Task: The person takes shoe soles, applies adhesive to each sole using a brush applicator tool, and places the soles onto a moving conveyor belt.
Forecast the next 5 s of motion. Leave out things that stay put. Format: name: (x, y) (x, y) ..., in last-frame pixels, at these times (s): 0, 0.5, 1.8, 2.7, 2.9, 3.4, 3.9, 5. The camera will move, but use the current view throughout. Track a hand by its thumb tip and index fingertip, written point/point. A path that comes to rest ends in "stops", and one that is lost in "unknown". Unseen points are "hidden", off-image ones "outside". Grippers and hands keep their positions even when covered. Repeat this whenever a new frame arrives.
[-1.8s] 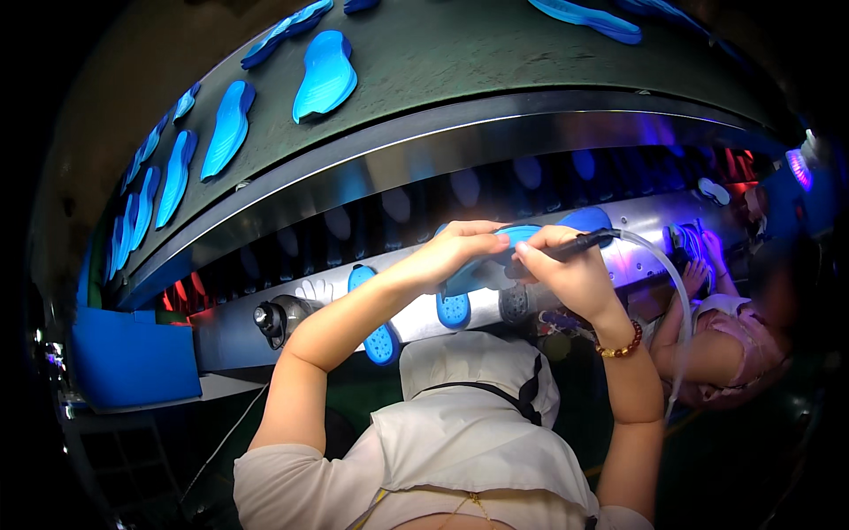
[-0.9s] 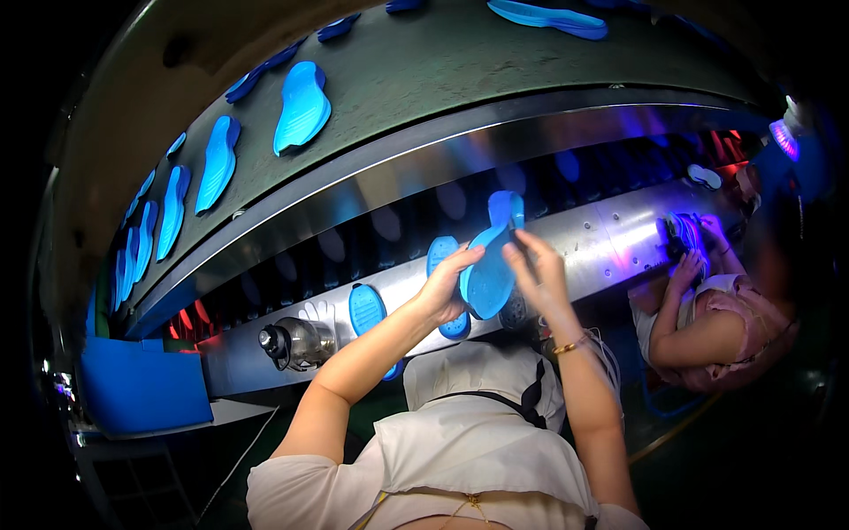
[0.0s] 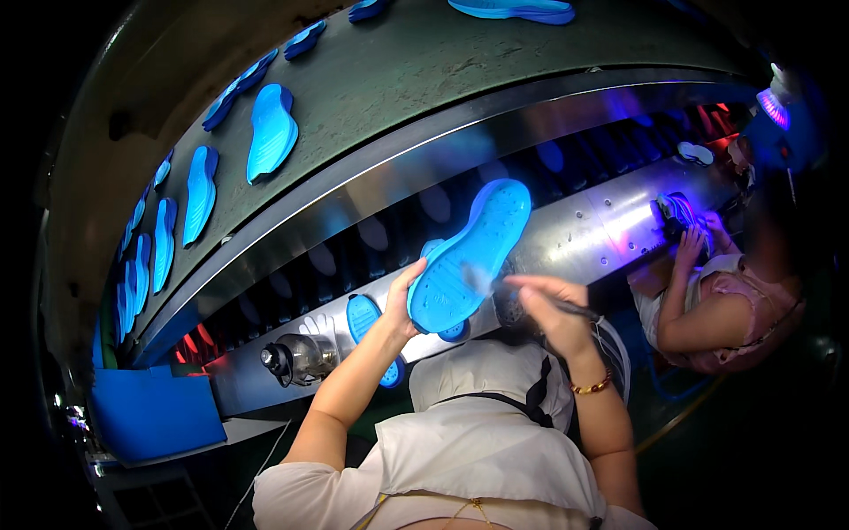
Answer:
black adhesive brush with hose: (547, 299) (514, 329) (599, 261) (578, 304) (574, 301) (555, 300) (581, 266) (567, 252)
blue shoe sole: (471, 257) (474, 261) (350, 79) stops
blue shoe sole: (512, 9) (512, 9) (512, 9) (516, 12) (503, 50) (421, 153) (515, 278) (504, 286)
left hand: (424, 257)/(458, 258) (420, 262)/(454, 261) (328, 109)/(388, 93) (551, 37)/(529, 27) (508, 84)/(490, 72) (403, 229)/(411, 196) (442, 265)/(526, 254) (438, 259)/(516, 252)
right hand: (523, 290)/(512, 278) (500, 319)/(490, 311) (621, 259)/(602, 247) (569, 308)/(572, 293) (561, 302)/(563, 287) (543, 301)/(543, 286) (580, 270)/(569, 256) (550, 269)/(543, 255)

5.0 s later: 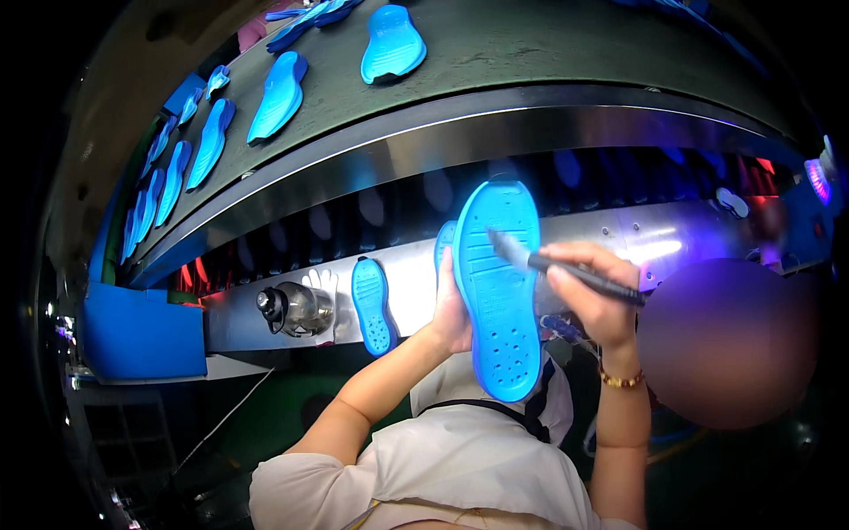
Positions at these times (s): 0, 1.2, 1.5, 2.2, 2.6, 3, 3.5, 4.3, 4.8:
black adhesive brush with hose: (570, 270) (556, 297) (556, 298) (573, 336) (573, 333) (585, 355) (523, 380) (568, 312) (544, 337)
blue shoe sole: (499, 289) (436, 200) (445, 193) (534, 271) (511, 289) (478, 273) (462, 254) (458, 203) (496, 167)
left hand: (438, 245)/(521, 256) (356, 200)/(459, 171) (366, 191)/(471, 167) (485, 254)/(518, 268) (481, 251)/(501, 278) (414, 211)/(456, 238) (406, 217)/(490, 217) (385, 181)/(480, 170) (427, 195)/(487, 183)
right hand: (548, 284)/(545, 268) (538, 327)/(532, 303) (550, 306)/(543, 286) (545, 360)/(533, 343) (555, 340)/(542, 325) (565, 362)/(558, 341) (515, 362)/(512, 353) (559, 325)/(553, 299) (532, 334)/(528, 311)

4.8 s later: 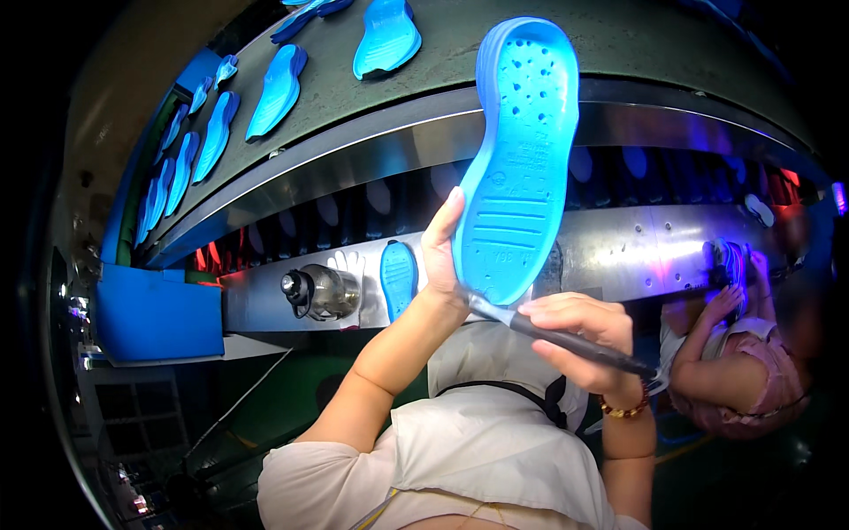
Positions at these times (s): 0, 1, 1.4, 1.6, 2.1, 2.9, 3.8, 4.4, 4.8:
black adhesive brush with hose: (560, 339) (594, 346) (636, 312) (610, 281) (641, 309) (603, 289) (578, 293) stops
blue shoe sole: (519, 166) (554, 289) (546, 268) (564, 253) (563, 198) (459, 18) stops
left hand: (446, 189)/(508, 178) (543, 253)/(547, 270) (531, 243)/(543, 256) (525, 230)/(549, 243) (503, 160)/(548, 167) (611, 42)/(585, 18) outside outside outside
right hand: (548, 334)/(545, 312) (582, 348)/(569, 338) (608, 327)/(595, 308) (608, 279)/(598, 263) (638, 307)/(629, 296) (592, 290)/(584, 280) (584, 297)/(579, 290) unknown

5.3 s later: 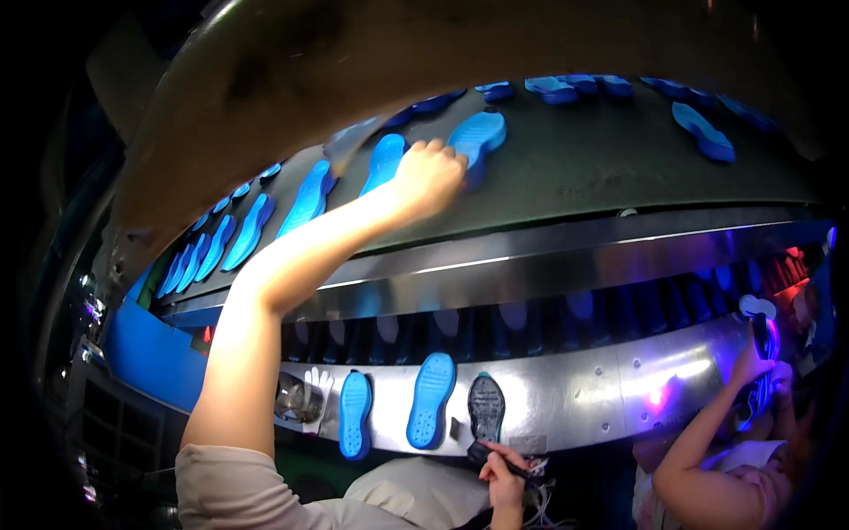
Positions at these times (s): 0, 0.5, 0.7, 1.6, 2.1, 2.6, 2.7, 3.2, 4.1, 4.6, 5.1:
black adhesive brush with hose: (499, 458) (519, 443) (533, 454) (457, 397) (461, 413) (458, 434) (443, 451) (461, 462) (446, 488) (464, 491) (489, 462)
blue shoe sole: (474, 143) (400, 257) (380, 305) (420, 416) (396, 422) (374, 395) (363, 387) (328, 356) (389, 377) (410, 433) (408, 415)
left hand: (458, 187)/(452, 170) (398, 297)/(424, 279) (334, 365)/(404, 341) (407, 377)/(468, 384) (396, 368)/(467, 395) (369, 355)/(449, 366) (358, 352)/(442, 361) (325, 334)/(396, 325) (386, 373)/(443, 369) (415, 406)/(454, 415) (387, 377)/(426, 393)
right hand: (492, 455)/(489, 445) (504, 442)/(510, 427) (519, 450)/(526, 436) (445, 392)/(443, 379) (435, 421)/(434, 405) (437, 446)/(434, 428) (434, 454)/(429, 437) (442, 466)/(434, 450) (434, 486)/(428, 468) (452, 493)/(438, 483) (468, 472)/(461, 458)

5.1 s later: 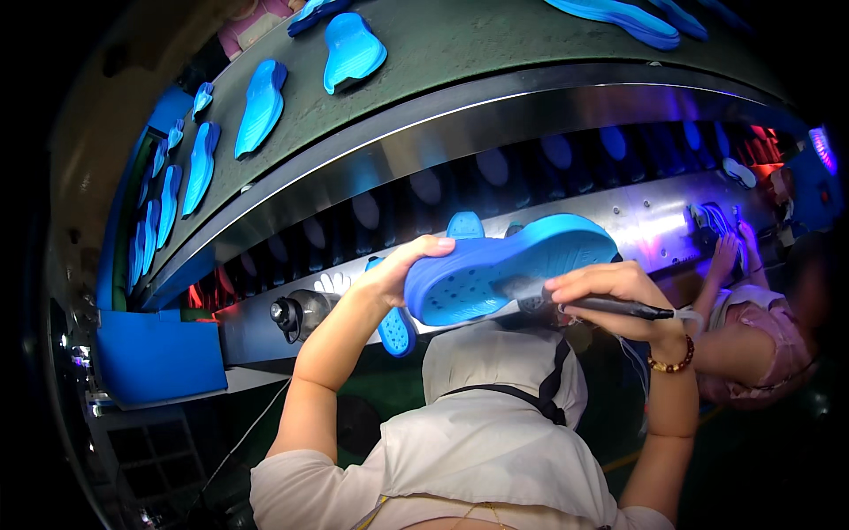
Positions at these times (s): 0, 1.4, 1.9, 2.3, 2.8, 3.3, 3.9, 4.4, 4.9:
black adhesive brush with hose: (590, 301) (600, 318) (578, 274) (562, 307) (571, 343) (605, 318) (639, 231) (626, 296) (612, 301)
blue shoe sole: (511, 269) (448, 226) (489, 166) (495, 164) (525, 179) (535, 269) (548, 246) (434, 51) (415, 41)
blue shoe sole: (614, 19) (614, 19) (614, 19) (614, 19) (614, 19) (614, 19) (614, 19) (614, 19) (631, 4)
left hand: (447, 242)/(479, 253) (365, 201)/(456, 164) (421, 200)/(491, 179) (441, 192)/(491, 173) (458, 177)/(509, 177) (521, 239)/(531, 251) (514, 225)/(545, 239) (403, 69)/(454, 51) (646, 56)/(631, 27)
right hand: (571, 319)/(561, 306) (558, 321)/(552, 305) (561, 294)/(557, 273) (555, 306)/(551, 287) (554, 338)/(545, 323) (592, 319)/(577, 312) (618, 233)/(615, 222) (619, 295)/(615, 282) (609, 299)/(605, 289)

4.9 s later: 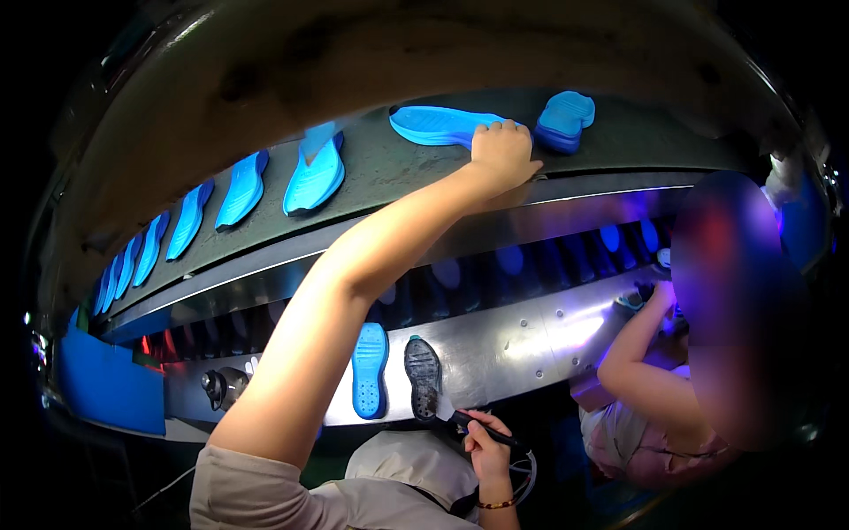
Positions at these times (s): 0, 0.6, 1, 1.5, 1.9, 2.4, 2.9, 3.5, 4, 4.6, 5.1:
black adhesive brush with hose: (478, 425) (499, 415) (487, 420) (479, 396) (482, 401) (427, 366) (382, 404) (400, 396) (384, 431) (422, 417) (417, 422)
blue shoe sole: (458, 129) (445, 152) (434, 172) (418, 205) (380, 279) (370, 383) (372, 368) (371, 380) (327, 331) (310, 312) (380, 330)
left hand: (536, 170)/(526, 138) (475, 131)/(465, 113) (445, 137)/(431, 123) (398, 243)/(375, 225) (315, 350)/(365, 321) (318, 353)/(394, 359) (333, 353)/(389, 347) (323, 340)/(391, 343) (278, 327)/(357, 317) (253, 304)/(333, 286) (323, 343)/(379, 337)
right hand: (473, 424)/(472, 414) (487, 408)/(484, 401) (476, 414)/(477, 407) (463, 391)/(460, 383) (464, 399)/(466, 384) (422, 367)/(418, 352) (373, 396)/(370, 384) (379, 404)/(372, 389) (380, 433)/(369, 417) (400, 427)/(393, 410) (391, 436)/(381, 418)

